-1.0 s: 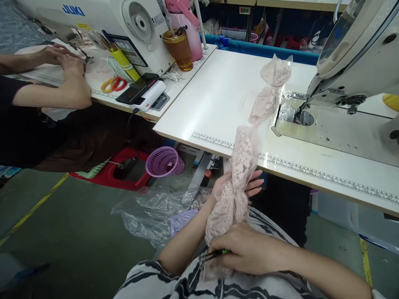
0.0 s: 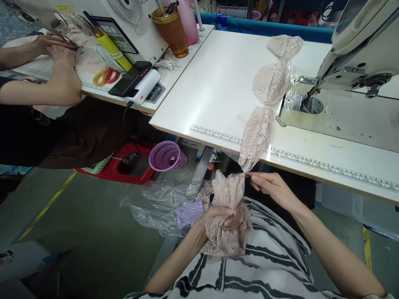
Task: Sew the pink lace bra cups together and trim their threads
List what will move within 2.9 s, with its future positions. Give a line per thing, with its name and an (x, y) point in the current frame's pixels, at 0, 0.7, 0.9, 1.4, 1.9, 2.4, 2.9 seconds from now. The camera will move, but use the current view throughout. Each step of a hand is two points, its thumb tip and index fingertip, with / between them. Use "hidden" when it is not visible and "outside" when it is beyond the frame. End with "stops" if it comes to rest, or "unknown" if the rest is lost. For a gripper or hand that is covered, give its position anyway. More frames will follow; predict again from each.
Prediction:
bundle of pink lace bra cups: (228, 216) (228, 217) (228, 217) (228, 211) (238, 217) (237, 214) (233, 215)
chain of pink lace bra cups: (268, 100) (268, 100) (268, 100) (270, 100) (280, 107) (273, 97) (268, 101)
green thread snips: (251, 176) (248, 176) (248, 176) (268, 167) (226, 252) (268, 178) (250, 172)
left hand: (205, 210)/(204, 217) (201, 210)/(199, 213) (201, 211)/(200, 213) (199, 196)/(194, 197) (221, 161)/(241, 162) (209, 195)/(219, 192) (203, 202)/(209, 203)
right hand: (225, 174)/(215, 178) (221, 174)/(216, 184) (220, 172)/(223, 187) (238, 162)/(226, 150) (185, 273)/(184, 271) (251, 178)/(233, 173) (222, 169)/(215, 177)

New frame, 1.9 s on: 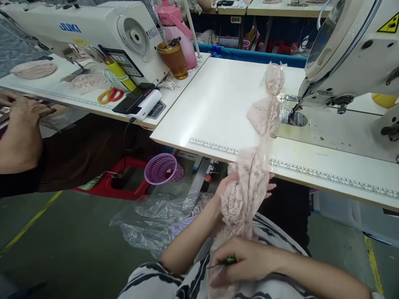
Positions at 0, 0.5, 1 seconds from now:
chain of pink lace bra cups: (265, 120) (257, 113) (254, 116)
green thread snips: (226, 262) (260, 184) (244, 180)
left hand: (217, 170)/(235, 170) (207, 203)/(217, 200) (202, 211)/(208, 213)
right hand: (185, 287)/(184, 286) (245, 184)/(228, 181) (218, 177)/(212, 186)

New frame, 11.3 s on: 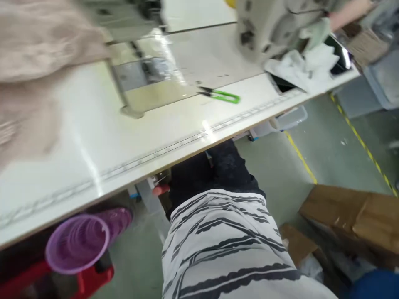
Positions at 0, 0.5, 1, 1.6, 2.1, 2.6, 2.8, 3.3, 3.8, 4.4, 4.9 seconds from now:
clear plastic bag with lace pieces: hidden (296, 213) (290, 198) (289, 192) (293, 182) (292, 168) (293, 149) (274, 152) stops
purple paper ticket with QR codes: hidden hidden hidden hidden hidden (281, 170) (309, 161) (270, 82) (195, 95) (165, 142) (155, 122)
smartphone: (284, 81) (284, 81) (284, 81) (284, 81) (284, 81) (284, 81) (284, 81) (284, 81) (284, 81) (283, 78) (291, 100)

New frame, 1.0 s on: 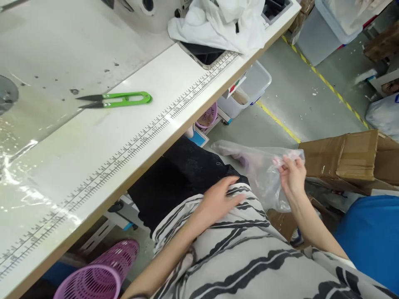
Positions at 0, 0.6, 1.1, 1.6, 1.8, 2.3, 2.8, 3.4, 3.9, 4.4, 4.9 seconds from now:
clear plastic bag with lace pieces: (265, 170) (265, 162) (265, 152) (262, 137) (254, 120) (226, 139) stops
purple paper ticket with QR codes: hidden hidden hidden (254, 142) (272, 129) hidden (56, 113) (68, 190) (40, 167) (16, 169) (16, 169)
smartphone: (203, 51) (203, 51) (203, 51) (203, 51) (203, 51) (203, 51) (203, 51) (202, 37) (216, 69) (193, 127) (164, 202)
right hand: (257, 156)/(263, 156) (234, 165)/(231, 164) unknown

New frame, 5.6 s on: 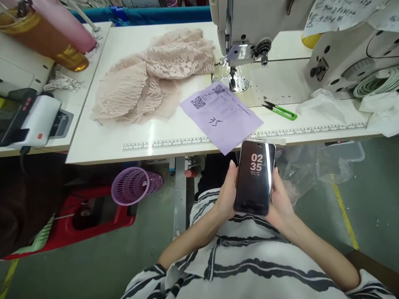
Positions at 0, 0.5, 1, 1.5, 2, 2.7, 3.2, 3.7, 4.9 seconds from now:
purple paper ticket with QR codes: (221, 116) (221, 116) (221, 116) (233, 120) (243, 120) (245, 115) (237, 119) stops
smartphone: (255, 177) (254, 179) (258, 183) (195, 148) (195, 106) (174, 76) (258, 175) (264, 185) (262, 167)
left hand: (207, 157)/(230, 159) (207, 158)/(227, 161) (213, 163)/(230, 165) (116, 128)/(158, 122) (113, 90)/(163, 92) (88, 63)/(151, 64) (210, 147)/(230, 158) (220, 156)/(236, 162) (214, 146)/(233, 148)
right hand: (246, 165)/(225, 166) (248, 160)/(227, 159) (242, 155)/(230, 154) (201, 153)/(197, 135) (226, 138)/(219, 136) (227, 140)/(219, 135) (247, 152)/(230, 139) (251, 163)/(236, 152) (236, 191)/(249, 150)

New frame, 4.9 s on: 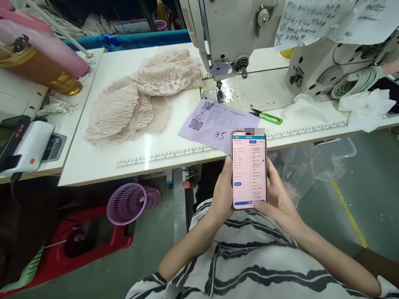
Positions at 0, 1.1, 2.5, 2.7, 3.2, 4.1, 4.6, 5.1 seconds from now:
clear plastic bag with lace pieces: (299, 170) (299, 170) (299, 170) (299, 170) (299, 170) (299, 170) (296, 191) (312, 188)
purple paper ticket with QR codes: (218, 127) (218, 127) (218, 127) (218, 127) (218, 127) (197, 133) (224, 150) outside
smartphone: (249, 170) (254, 177) (315, 149) (316, 144) (328, 114) (331, 124) stops
left hand: (203, 154)/(223, 154) (210, 155)/(231, 161) (271, 116)/(271, 111) (276, 107)/(274, 104) (277, 128)/(280, 119) (184, 150)/(193, 130) (194, 162)/(210, 151) (314, 188)/(334, 196)
right hand: (228, 196)/(238, 155) (249, 175)/(241, 168) (288, 151)/(279, 143) (289, 140)/(283, 135) (289, 129)/(297, 125) (291, 175)/(300, 171) (281, 161)/(285, 159) (277, 195)/(279, 194)

